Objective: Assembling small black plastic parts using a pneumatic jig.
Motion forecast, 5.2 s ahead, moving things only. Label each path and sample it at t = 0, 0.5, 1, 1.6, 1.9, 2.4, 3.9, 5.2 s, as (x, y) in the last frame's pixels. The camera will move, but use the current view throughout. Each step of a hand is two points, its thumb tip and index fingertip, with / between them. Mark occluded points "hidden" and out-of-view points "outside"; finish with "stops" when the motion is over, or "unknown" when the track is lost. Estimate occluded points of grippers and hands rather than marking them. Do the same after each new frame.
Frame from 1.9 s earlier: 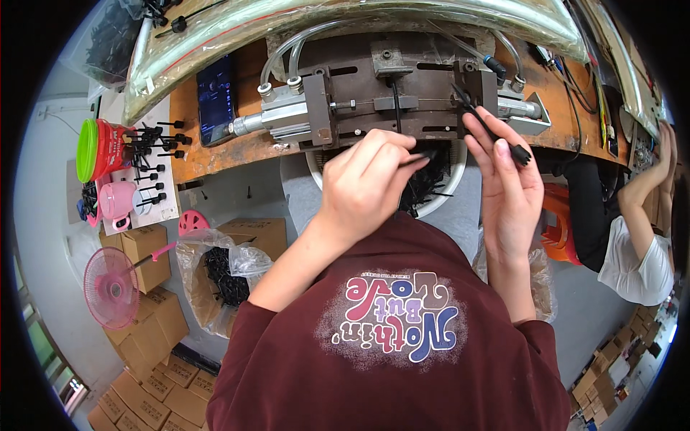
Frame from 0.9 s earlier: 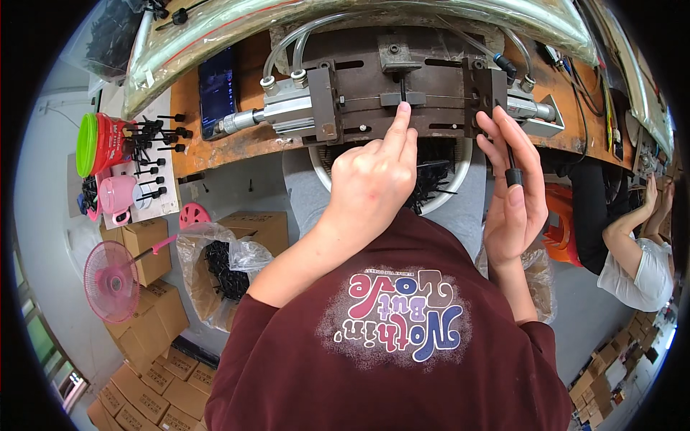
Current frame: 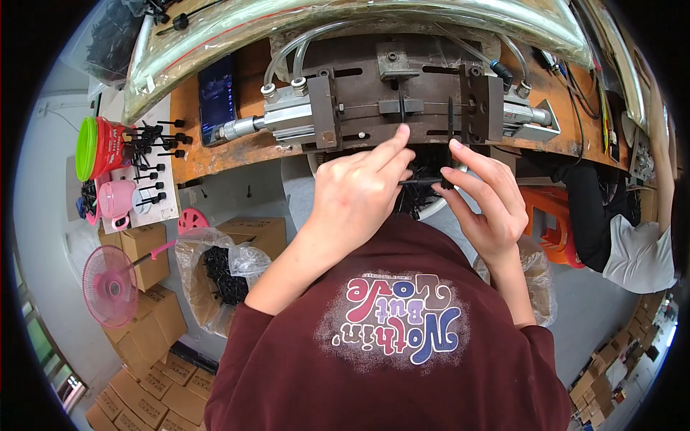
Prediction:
black plastic stem with cap: (451, 129) (402, 96) (402, 94) hidden hidden hidden hidden hidden
black plastic stem with cap: (425, 181) (339, 153) (333, 138) (378, 168) hidden hidden hidden hidden
left hand: (400, 176)/(403, 157) (331, 167)/(360, 176) (329, 156)/(366, 165) (372, 178)/(395, 189) (289, 199)/(310, 193) (147, 196)/(139, 194) (197, 101)/(190, 88) (244, 82)/(209, 67)
right hand: (443, 186)/(451, 171) (406, 159)/(409, 146) (405, 157)/(408, 143) (377, 145)/(370, 138) unknown

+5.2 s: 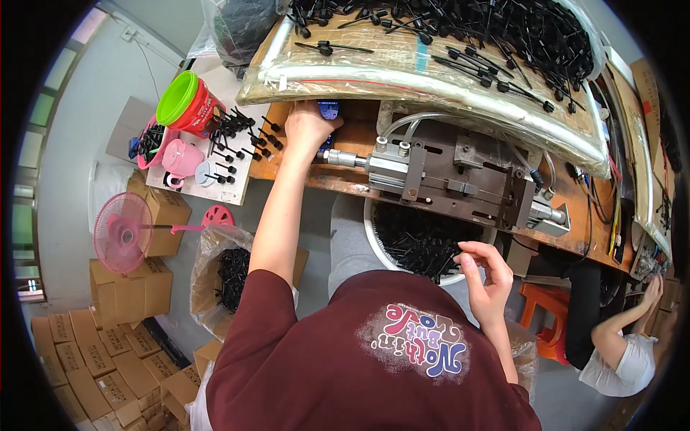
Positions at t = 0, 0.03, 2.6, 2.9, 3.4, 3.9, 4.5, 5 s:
small white earbud: hidden hidden hidden (169, 179) (207, 170) (205, 171) hidden hidden
black plastic stem with cap: (534, 98) (534, 98) (529, 94) (543, 99) (551, 95) (550, 96) (453, 193) (469, 188)
left hand: (339, 120)/(314, 92) (339, 120)/(315, 92) (113, 402)/(115, 396) (168, 187)/(162, 180) (203, 170)/(203, 171) (198, 173)/(196, 175) (418, 220)/(427, 169) (450, 243)/(463, 226)
right hand: (464, 257)/(463, 245) (464, 257)/(463, 245) (530, 105)/(529, 94) (542, 109)/(546, 103) (545, 104)/(545, 97) (546, 105)/(546, 100) (478, 187)/(473, 161) (508, 218)/(512, 194)

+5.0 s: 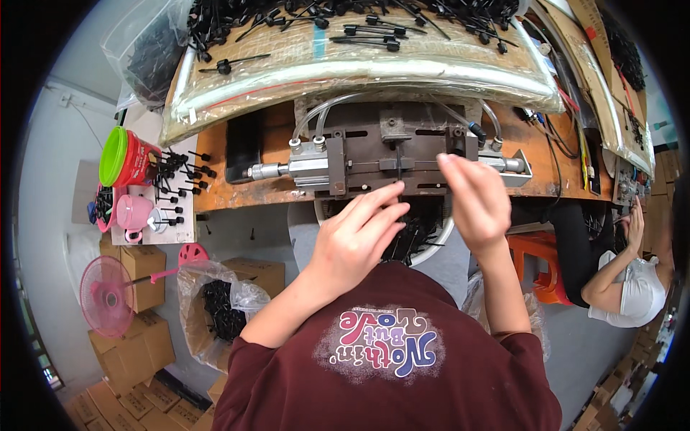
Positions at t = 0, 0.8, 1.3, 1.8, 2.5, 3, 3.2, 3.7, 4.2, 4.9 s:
black plastic stem with cap: hidden (447, 183) (393, 165) (396, 157) hidden hidden hidden hidden hidden hidden
bunch of black plastic stems: (372, 36) (372, 36) (372, 36) (369, 33) (440, 148) (453, 204) (462, 210) (485, 190) (452, 194) (468, 200)
black plastic stem with cap: hidden hidden hidden hidden hidden (401, 169) (398, 170) (396, 152) (396, 168) hidden
left hand: (396, 226)/(402, 206) (394, 208)/(397, 190) (388, 216)/(388, 199) (399, 208)/(400, 194) (405, 186)/(405, 161) (399, 211)/(401, 190) (393, 220)/(399, 200) (397, 206)/(400, 191) (422, 227)/(431, 203) (394, 211)/(399, 196)
right hand: (452, 183)/(446, 157) (432, 198)/(436, 205) (400, 78)/(417, 69) (384, 43)/(392, 33) (458, 138)/(444, 116) (441, 186)/(436, 166) (439, 191)/(447, 178) (452, 188)/(457, 181) (438, 188)/(433, 196) (464, 186)/(445, 206)

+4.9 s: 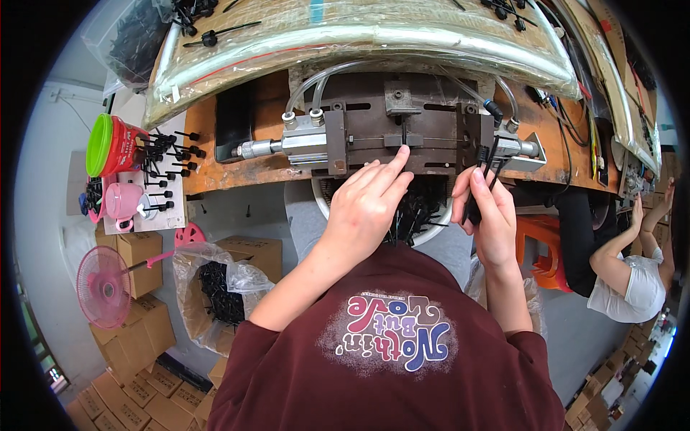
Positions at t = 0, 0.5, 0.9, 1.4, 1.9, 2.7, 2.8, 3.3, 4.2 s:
bunch of black plastic stems: (482, 185) (483, 177) (447, 222) (485, 205) (470, 202) (468, 218) (467, 218) (460, 193) hidden
black plastic stem with cap: (404, 134) (403, 130) (403, 158) hidden hidden hidden hidden hidden hidden
black plastic stem with cap: hidden hidden (423, 216) (404, 135) (404, 145) hidden hidden hidden hidden
black plastic stem with cap: hidden hidden hidden hidden (454, 213) (403, 131) (403, 131) (405, 160) hidden
black plastic stem with cap: hidden hidden hidden hidden hidden hidden hidden (446, 234) (404, 130)
left hand: (400, 192)/(406, 176) (400, 187)/(403, 172) (419, 235)/(432, 209) (403, 193)/(405, 177) (428, 218)/(432, 192) (399, 187)/(403, 173) (399, 187)/(403, 173) (431, 245)/(441, 228) (406, 189)/(407, 174)
right hand: (479, 170)/(456, 190) (464, 187)/(464, 186) (439, 209)/(439, 182) (495, 180)/(460, 204) (464, 178)/(453, 197) (460, 184)/(454, 214) (456, 185)/(453, 215) (446, 175)/(438, 205) (432, 208)/(430, 208)

